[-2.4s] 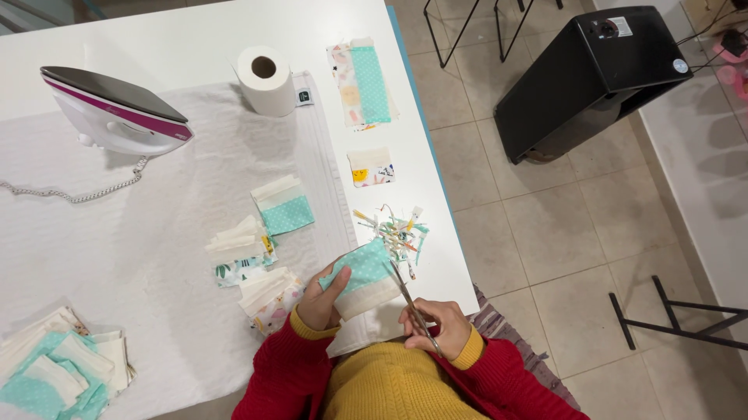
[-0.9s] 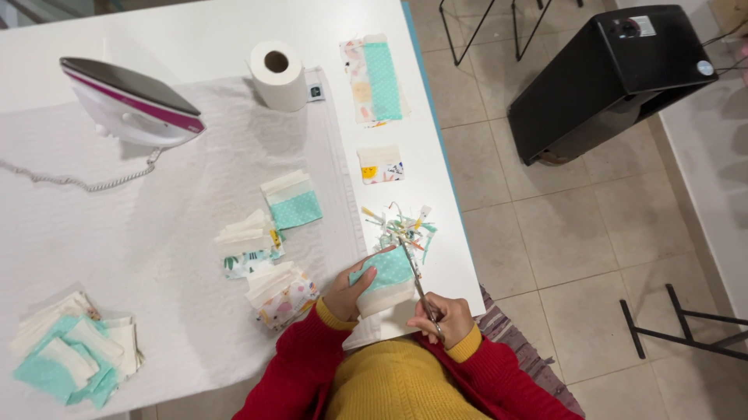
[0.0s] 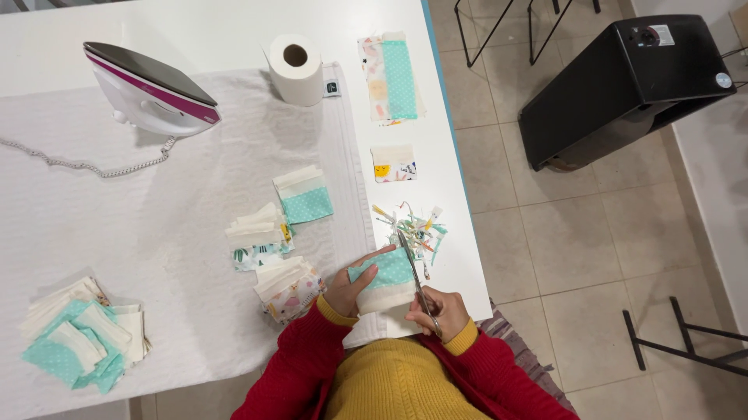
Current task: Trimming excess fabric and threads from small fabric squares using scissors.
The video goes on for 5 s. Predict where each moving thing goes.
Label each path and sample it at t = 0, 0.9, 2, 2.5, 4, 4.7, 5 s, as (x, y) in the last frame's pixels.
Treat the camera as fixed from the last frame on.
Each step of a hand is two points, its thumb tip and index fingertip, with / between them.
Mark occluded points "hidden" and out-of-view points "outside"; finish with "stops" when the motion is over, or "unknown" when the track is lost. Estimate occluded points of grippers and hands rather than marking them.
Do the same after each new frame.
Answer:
metal scissors: (420, 289) (443, 258) (385, 281) (448, 257) (418, 307) (415, 303) (412, 295)
mint dotted and cream fabric square: (383, 280) (298, 198) stops
mint dotted and cream fabric square: (62, 354) (62, 354) (337, 248) (389, 282) (363, 268) (366, 276) (370, 278)
left hand: (376, 269)/(393, 252) (234, 220)/(226, 208) unknown
right hand: (405, 314)/(415, 312) (437, 275)/(434, 280) (379, 299)/(392, 264) (404, 273)/(418, 263) (402, 337)/(418, 327) (401, 338)/(412, 322) (397, 328)/(410, 317)

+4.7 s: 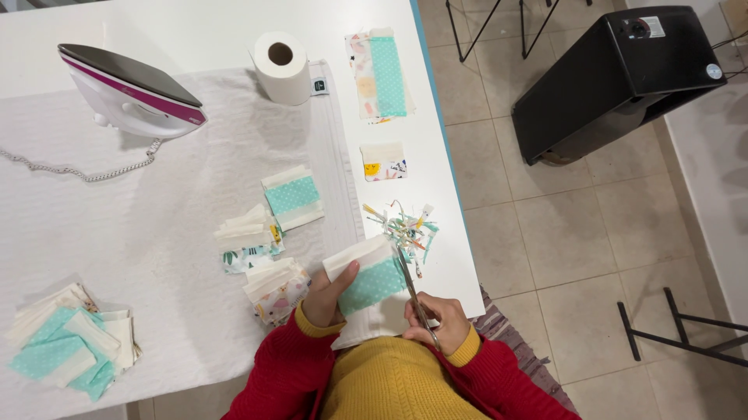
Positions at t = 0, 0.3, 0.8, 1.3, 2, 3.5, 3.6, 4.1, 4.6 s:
metal scissors: (415, 301) (412, 293) (423, 275) (410, 238) (407, 315) (407, 292) (407, 289) (412, 281) (421, 264)
mint dotted and cream fabric square: (365, 275) (369, 277) (366, 269) (371, 280) (352, 256) (368, 261) (367, 261) (376, 267) (352, 236)
left hand: (352, 267)/(365, 256) (356, 271)/(371, 261) (353, 261)/(371, 249) (360, 287)/(373, 283) (341, 258)/(351, 244) (363, 280)/(368, 263) (357, 271)/(365, 259) (367, 270)/(378, 263) (347, 238)/(352, 228)
right hand: (401, 337)/(412, 321) (397, 327)/(410, 316) (403, 300)/(407, 298) (403, 266)/(407, 267) (389, 347)/(398, 327) (390, 322)/(406, 316) (391, 321)/(407, 317) (394, 312)/(411, 305) (409, 290)/(414, 295)

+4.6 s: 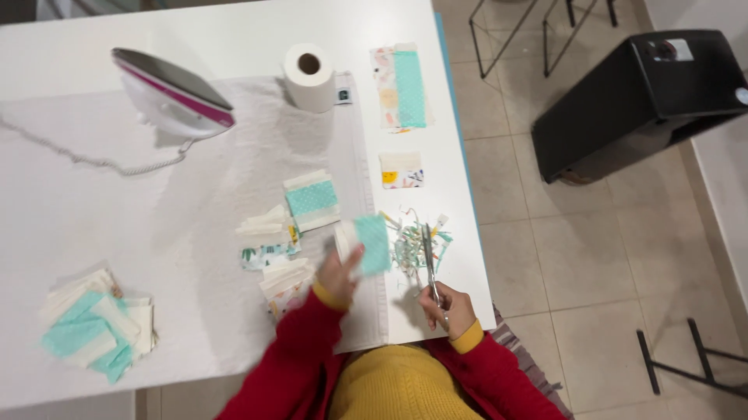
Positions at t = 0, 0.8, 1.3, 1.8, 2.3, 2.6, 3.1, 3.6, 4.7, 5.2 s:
metal scissors: (431, 275) (456, 258) (453, 258) (397, 250) (437, 244) (372, 327) (426, 320) (422, 306) (426, 308) (422, 298)
mint dotted and cream fabric square: (363, 245) (310, 202) stops
mint dotted and cream fabric square: (79, 341) (79, 341) (63, 366) (311, 293) (373, 250) (368, 264) (359, 260) (364, 269) (367, 269) (373, 273)
left hand: (359, 246)/(364, 238) (131, 306)/(130, 298) (97, 338)/(84, 339) (317, 269)/(312, 250) (352, 261)/(342, 243) (359, 274)/(372, 268) (352, 268)/(360, 247) (355, 278)/(363, 257) (355, 274)/(368, 253) (362, 282)/(371, 260)
right hand: (418, 300)/(423, 307) (444, 276)/(446, 282) (440, 279)/(443, 283) (363, 290)/(376, 260) (402, 258)/(412, 258) (373, 287)/(372, 280) (412, 355)/(413, 321) (408, 345)/(413, 314) (413, 344)/(425, 327) (407, 335)/(419, 314)

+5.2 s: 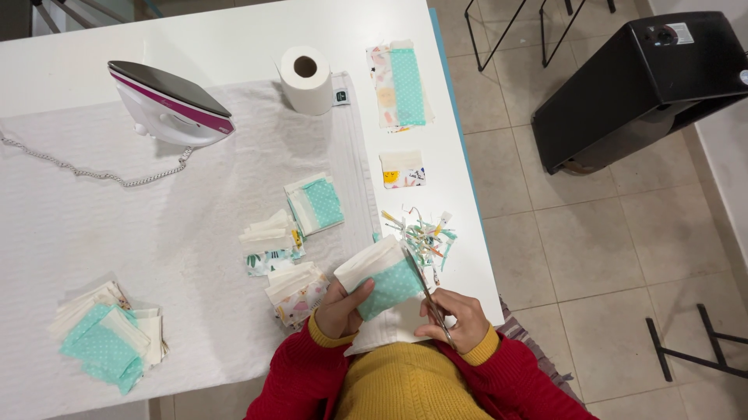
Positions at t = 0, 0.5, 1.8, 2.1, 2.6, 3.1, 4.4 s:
metal scissors: (429, 299) (434, 305) (421, 264) (378, 319) (424, 320) (423, 305) (430, 289)
mint dotted and cream fabric square: (379, 278) (388, 282) (394, 251) (393, 273) (379, 253) (376, 256) (391, 267)
left hand: (368, 285)/(377, 262) (374, 287)/(386, 266) (366, 269)/(379, 254) (358, 258)/(396, 261) (364, 256)/(381, 248) (361, 256)/(380, 250) (374, 265)/(394, 260)
right hand: (414, 336)/(426, 315) (418, 340)/(430, 323) (409, 264)/(414, 256) (397, 306)/(398, 293) (407, 350)/(412, 327) (405, 337)/(417, 325) (409, 319)/(424, 314)

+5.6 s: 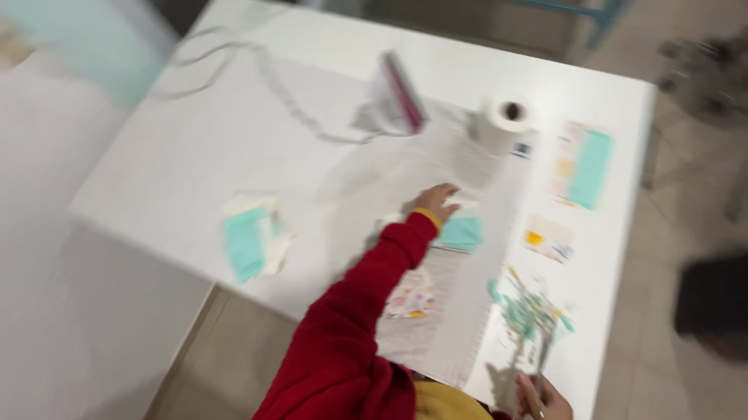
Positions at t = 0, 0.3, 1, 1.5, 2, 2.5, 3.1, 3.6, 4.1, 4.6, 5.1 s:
metal scissors: (541, 364) (547, 339) (530, 318) (572, 370) (596, 342) (591, 346) (584, 364) (536, 375) (533, 369) (530, 373) (525, 375)
mint dotted and cream fabric rectangle: (249, 239) (249, 239) (325, 238) (521, 328) (517, 347) (510, 342) (528, 303) (525, 296) (523, 295) (524, 302) (519, 305)
left hand: (456, 209)/(454, 194) (323, 221)/(319, 217) (313, 235)/(306, 229) (477, 301)/(477, 276) (509, 326)/(510, 325) (499, 312)/(516, 310) (494, 295)/(512, 295) (486, 291)/(504, 287) (484, 291)/(505, 288) (486, 298)/(508, 294) (480, 298)/(501, 296)
right hand: (521, 371)/(518, 382) (522, 355)/(528, 358) (497, 335)/(506, 323) (519, 340)/(551, 346) (535, 346)/(559, 351) (534, 344)/(558, 351) (546, 371)/(553, 365) (498, 394)/(515, 369) (496, 385)/(516, 384) (494, 393)/(515, 389) (492, 398)/(511, 388)

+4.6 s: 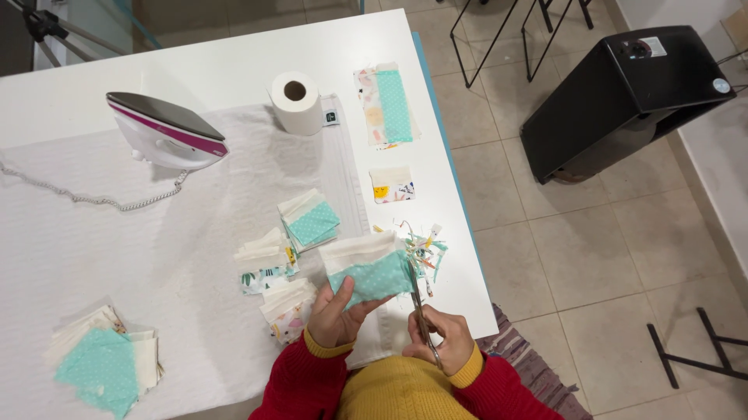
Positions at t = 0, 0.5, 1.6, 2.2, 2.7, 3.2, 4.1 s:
metal scissors: (420, 313) (416, 319) (416, 300) (430, 264) (470, 327) (442, 336) (435, 318)
mint dotted and cream fabric rectangle: (367, 268) (366, 273) (359, 278) (381, 308) (383, 317) (387, 329) (398, 324)
left hand: (348, 280)/(367, 262) (344, 282)/(364, 267) (342, 286)/(353, 255) (367, 315)/(374, 289) (381, 296)/(382, 294) (396, 302)/(390, 299) (396, 303)/(402, 298)
right hand: (401, 351)/(415, 335) (401, 358)/(411, 337) (401, 340)/(402, 310) (401, 301)/(415, 289) (469, 363)/(464, 338) (445, 379)/(434, 345) (445, 361)/(451, 331)

